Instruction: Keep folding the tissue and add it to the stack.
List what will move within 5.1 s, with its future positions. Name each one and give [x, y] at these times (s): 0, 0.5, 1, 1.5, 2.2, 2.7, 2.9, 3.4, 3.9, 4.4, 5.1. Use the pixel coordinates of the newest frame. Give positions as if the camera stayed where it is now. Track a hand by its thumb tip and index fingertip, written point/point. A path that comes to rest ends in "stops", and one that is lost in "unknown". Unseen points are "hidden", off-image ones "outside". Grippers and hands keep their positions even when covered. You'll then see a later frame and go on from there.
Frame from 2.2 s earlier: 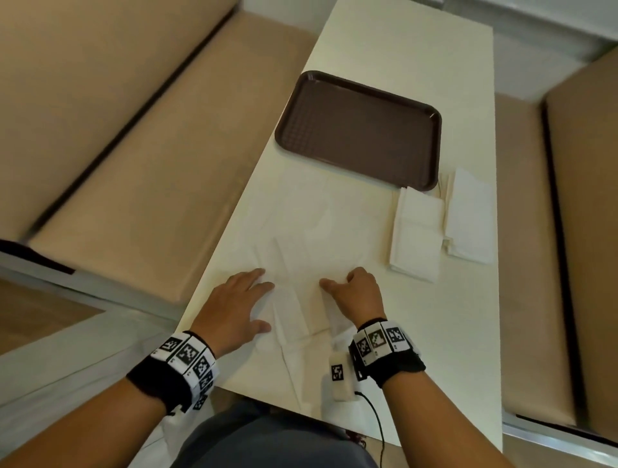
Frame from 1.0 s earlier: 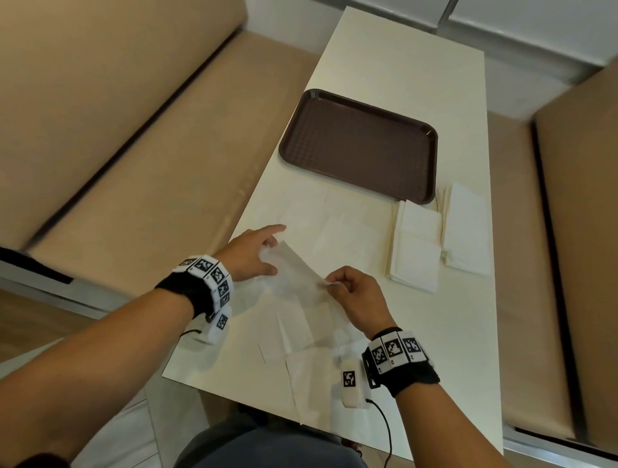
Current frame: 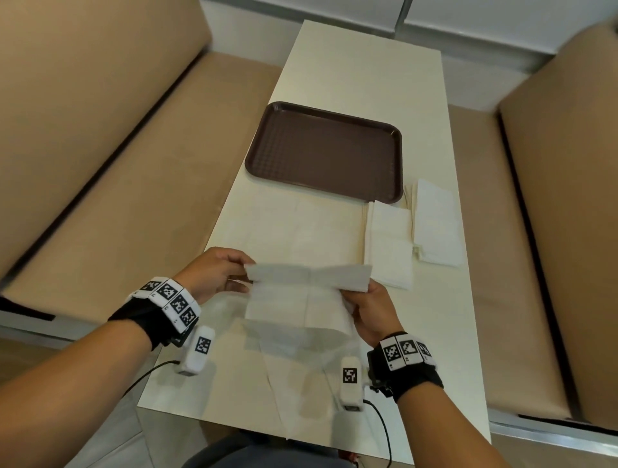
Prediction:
white paper tissue: [304, 294] [340, 316] [397, 247] [402, 242] [402, 242] [401, 242] [401, 242] [401, 242] [401, 242] [401, 242] hidden
white paper tissue: [304, 386] [304, 386] [304, 386] [304, 386] [304, 386] [304, 386] [310, 363] [315, 347] [346, 355] [361, 292] [385, 268]
left hand: [249, 273]/[259, 272] [338, 293]/[352, 298] [375, 235]/[385, 216] [387, 238]/[386, 216] [369, 240]/[368, 231] [292, 318]/[293, 301] [289, 344]/[291, 320] [280, 330]/[285, 313] [360, 351]/[354, 343] [370, 274]/[365, 270] [372, 201]/[380, 203]
right hand: [336, 292]/[333, 280] [357, 287]/[354, 277] [389, 281]/[384, 279] [398, 272]/[402, 286] [393, 270]/[405, 281] [362, 317]/[381, 325] [346, 334]/[358, 332] [351, 343]/[353, 304] [373, 328]/[371, 306] [359, 326]/[358, 310] [396, 290]/[389, 283]

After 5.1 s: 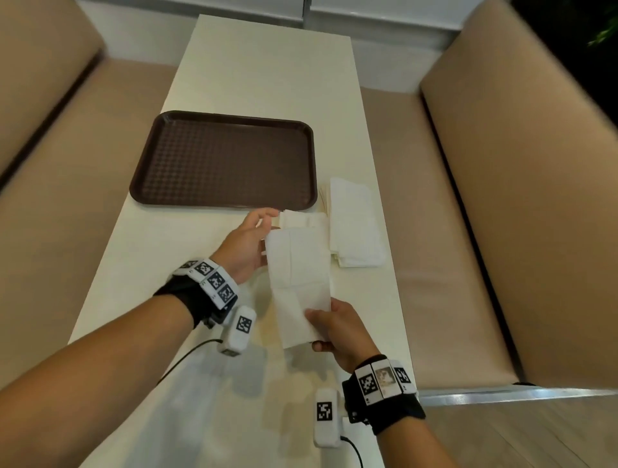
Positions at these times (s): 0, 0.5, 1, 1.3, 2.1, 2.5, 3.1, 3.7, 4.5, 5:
white paper tissue: [298, 286] [307, 254] [310, 254] [310, 255] [304, 256] [291, 252] stops
white paper tissue: hidden hidden hidden hidden hidden hidden [199, 322] [200, 306] [193, 307] [204, 324]
left hand: [269, 216]/[280, 215] [292, 217]/[299, 203] [301, 216]/[300, 208] [299, 247]/[299, 234] [283, 263]/[274, 271] [294, 258]/[291, 236] [168, 361]/[156, 316] [166, 336]/[149, 287] [170, 327]/[162, 271] [195, 325]/[199, 280]
right hand: [308, 311]/[301, 304] [316, 289]/[314, 291] [319, 288]/[323, 296] [321, 290]/[330, 297] [321, 287]/[329, 263] [330, 285]/[342, 269] [228, 325]/[238, 312] [230, 306]/[258, 289] [222, 287]/[236, 302] [215, 281]/[234, 286]

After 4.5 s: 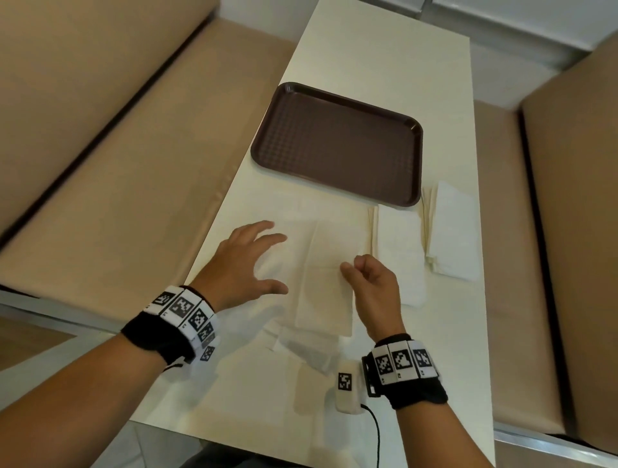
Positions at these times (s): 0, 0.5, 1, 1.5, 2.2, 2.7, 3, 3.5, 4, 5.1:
white paper tissue: [311, 275] [326, 293] [323, 284] [321, 285] [289, 259] [309, 257] [342, 260] [371, 242] [368, 249] [370, 273]
left hand: [290, 288]/[286, 234] [321, 292]/[324, 251] [302, 249]/[304, 232] [301, 239]/[296, 238] [269, 209]/[283, 208] [275, 217]/[281, 203] [305, 222]/[310, 220] [326, 217]/[343, 200] [322, 218]/[332, 212] [345, 223]/[336, 223]
right hand: [344, 264]/[355, 281] [363, 258]/[355, 266] [361, 262]/[351, 265] [363, 255]/[358, 268] [320, 279]/[331, 252] [350, 264]/[356, 253] [390, 272]/[394, 264] [425, 264]/[441, 251] [423, 267]/[439, 252] [425, 272]/[421, 269]

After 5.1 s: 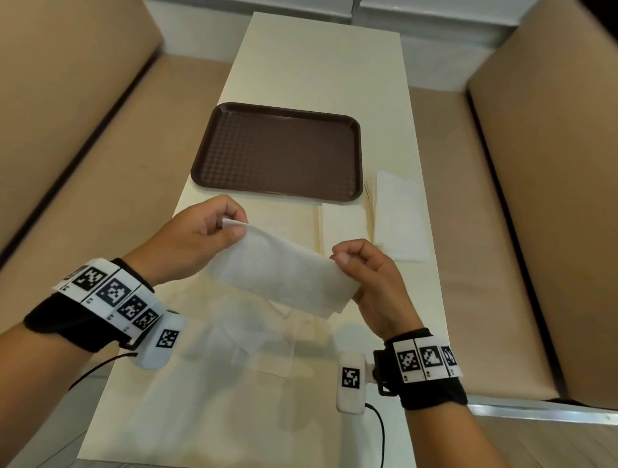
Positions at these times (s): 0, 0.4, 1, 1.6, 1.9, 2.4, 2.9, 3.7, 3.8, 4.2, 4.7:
white paper tissue: [284, 270] [281, 256] [276, 250] [281, 253] [309, 281] [343, 268] [349, 246] stops
white paper tissue: [280, 291] [280, 291] [280, 291] [280, 291] [280, 291] [280, 291] [280, 291] [280, 291] [277, 256] [234, 288] [221, 256]
left hand: [247, 227]/[245, 228] [234, 219]/[247, 212] [230, 217]/[244, 208] [233, 220]/[248, 213] [249, 239]/[257, 238] [333, 240]/[351, 233] [324, 227]/[337, 212] [254, 246]/[254, 231] [229, 273]/[228, 249] [213, 270]/[222, 244] [233, 249]/[241, 237]
right hand: [338, 259]/[338, 257] [352, 257]/[355, 256] [341, 255]/[342, 253] [345, 240]/[347, 251] [341, 257]/[345, 257] [372, 243]/[368, 240] [356, 276]/[357, 278] [349, 276]/[352, 266] [338, 277]/[339, 276] [287, 309]/[293, 298] [259, 291]/[272, 265]

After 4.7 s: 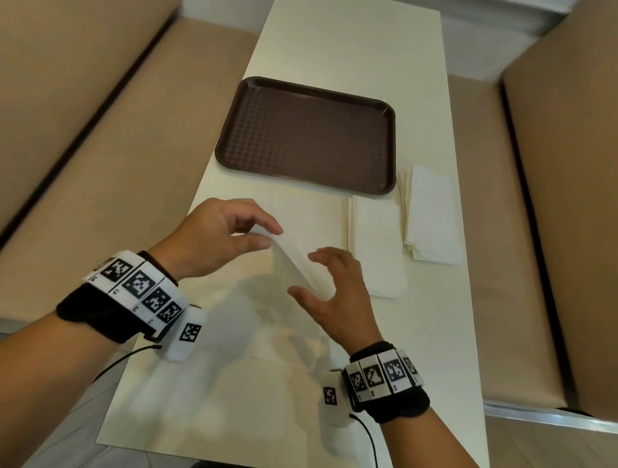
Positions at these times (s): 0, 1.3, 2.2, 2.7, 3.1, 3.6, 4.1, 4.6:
white paper tissue: [288, 262] [394, 239] [379, 242] [379, 242] [379, 242] [379, 242] [379, 242] hidden
white paper tissue: hidden hidden [280, 302] [264, 299] [265, 304] [271, 290] [290, 318] [368, 257]
left hand: [271, 242]/[281, 230] [367, 218]/[380, 209] [243, 302]/[229, 258] [255, 302]/[250, 267] [251, 267]/[252, 254] [265, 268]/[267, 253] [316, 311]/[321, 299] [369, 231]/[366, 226]
right hand: [292, 287]/[306, 261] [393, 276]/[391, 282] [331, 311]/[342, 304] [279, 305]/[286, 276] [280, 306]/[286, 283] [309, 287]/[306, 274] [324, 276]/[324, 277] [365, 285]/[363, 272]

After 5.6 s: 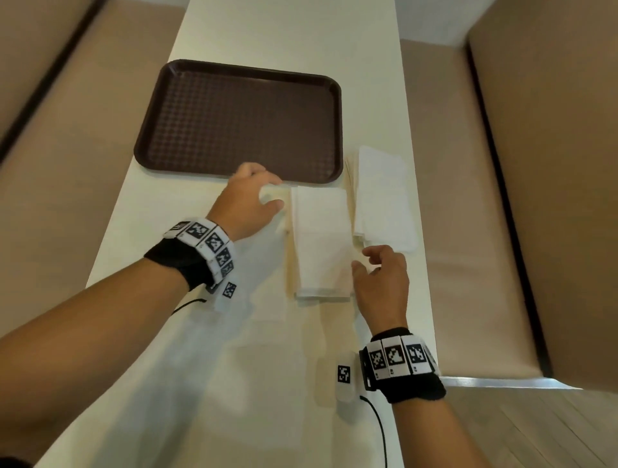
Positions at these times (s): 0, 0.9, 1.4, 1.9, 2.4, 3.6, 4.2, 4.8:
white paper tissue: hidden [206, 300] [188, 315] [231, 314] [242, 315] [305, 320] [321, 235] [323, 242]
left hand: [280, 202]/[278, 183] [175, 318]/[167, 264] [156, 321]/[167, 242] [172, 314]/[196, 289] [220, 266]/[206, 261] [305, 297]/[320, 291] [303, 217]/[321, 199] [312, 231]/[315, 202]
right hand: [358, 261]/[362, 251] [231, 291]/[241, 292] [211, 300]/[229, 303] [257, 283]/[266, 292] [306, 280]/[278, 275] [325, 299]/[313, 281] [335, 276]/[334, 284] [336, 274]/[357, 273]

